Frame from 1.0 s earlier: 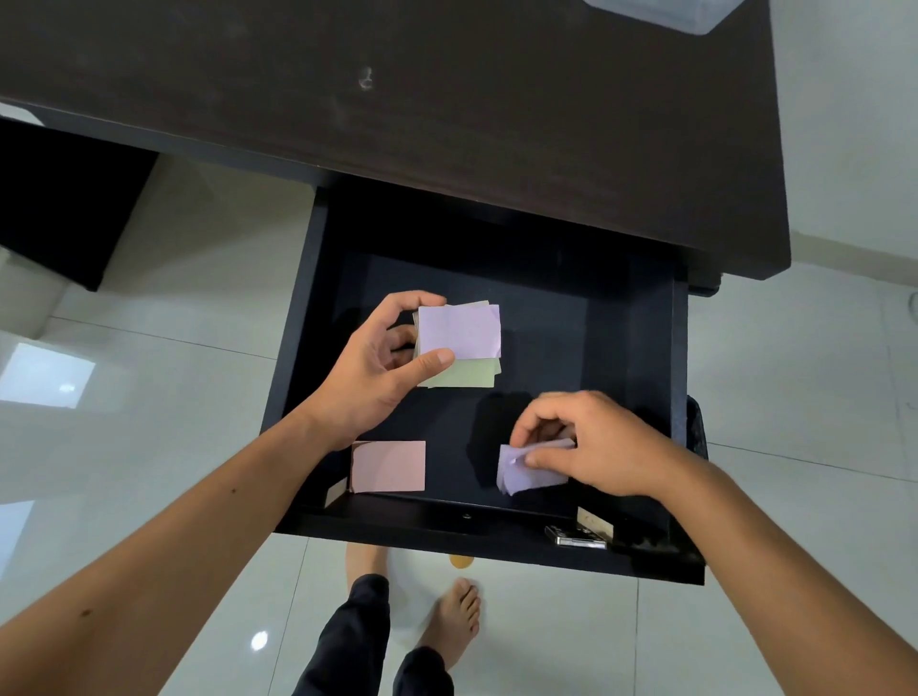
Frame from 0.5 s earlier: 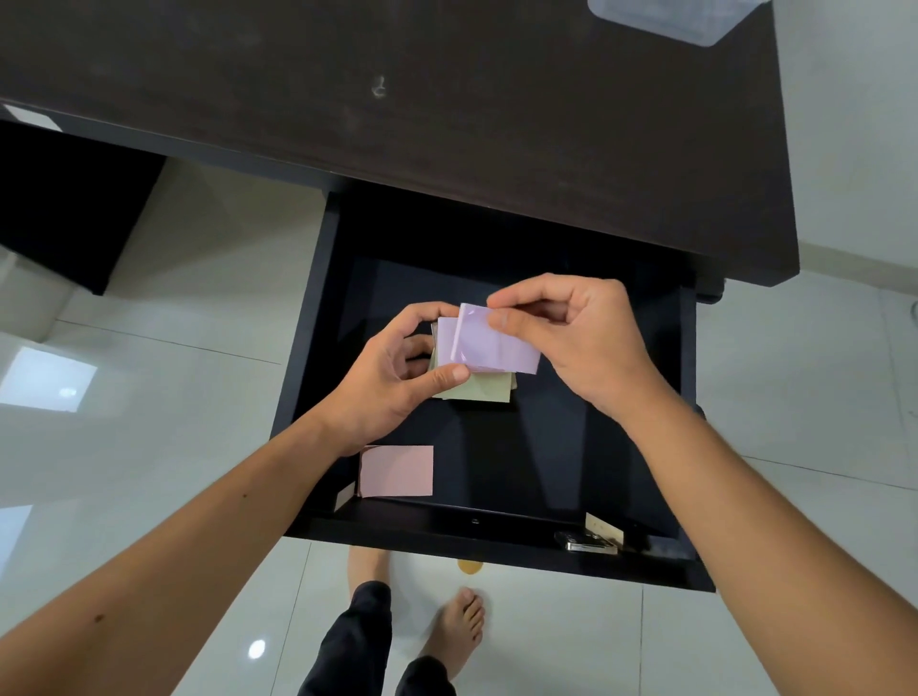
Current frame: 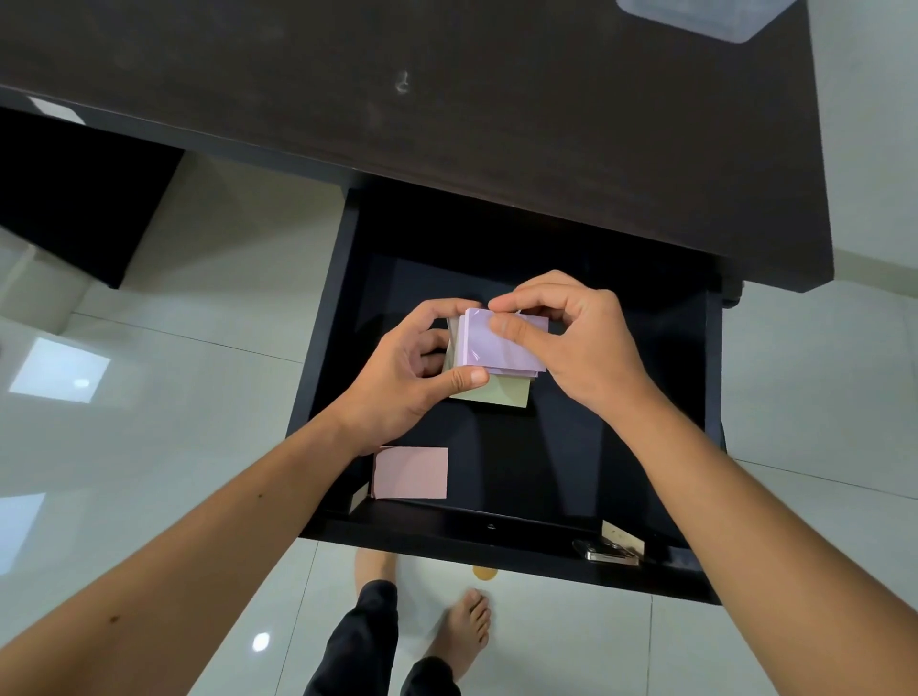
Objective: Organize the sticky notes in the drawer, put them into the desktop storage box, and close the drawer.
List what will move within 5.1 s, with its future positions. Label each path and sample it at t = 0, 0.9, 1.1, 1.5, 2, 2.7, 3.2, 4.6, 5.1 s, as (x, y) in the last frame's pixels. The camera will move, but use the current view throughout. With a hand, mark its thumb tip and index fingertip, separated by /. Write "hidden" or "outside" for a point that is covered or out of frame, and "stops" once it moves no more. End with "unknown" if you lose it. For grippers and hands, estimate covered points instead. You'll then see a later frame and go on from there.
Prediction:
green and lilac sticky note stack: (486, 369) (430, 348) (429, 347) (440, 344) (483, 346) (485, 306) (599, 65) outside outside
purple sticky note pad: (505, 342) (437, 320) (436, 317) (448, 314) (483, 313) (490, 266) hidden hidden hidden
pink sticky note pad: (410, 472) (410, 472) (409, 478) (469, 452) (519, 302) (508, 267) outside outside outside
left hand: (485, 375)/(475, 310) (413, 365)/(399, 293) (416, 362)/(399, 289) (428, 357)/(411, 284) (469, 351)/(456, 277) (471, 307)/(449, 232) outside outside outside
right hand: (498, 321)/(497, 307) (433, 464)/(425, 437) (432, 479)/(431, 455) (502, 446)/(497, 430) (566, 280)/(559, 260) (544, 243)/(520, 230) outside outside outside

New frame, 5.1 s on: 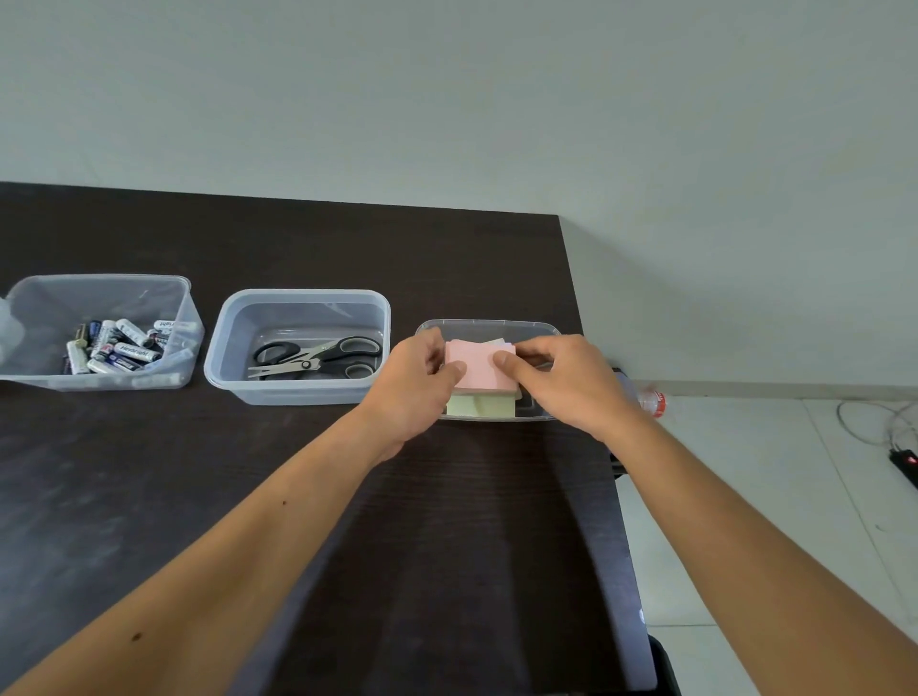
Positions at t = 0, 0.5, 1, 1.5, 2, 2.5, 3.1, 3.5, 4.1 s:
black drawer with gold knob: outside outside outside outside outside (396, 683) (421, 611) (424, 587) (414, 589)
left hand: (460, 365)/(453, 366) (445, 381)/(430, 328) outside/(322, 638) outside outside outside outside outside/(263, 643) (325, 680)/(261, 635)
right hand: (498, 353)/(507, 344) (515, 377)/(529, 347) outside/(492, 645) outside outside outside outside outside/(502, 636) (452, 667)/(503, 636)

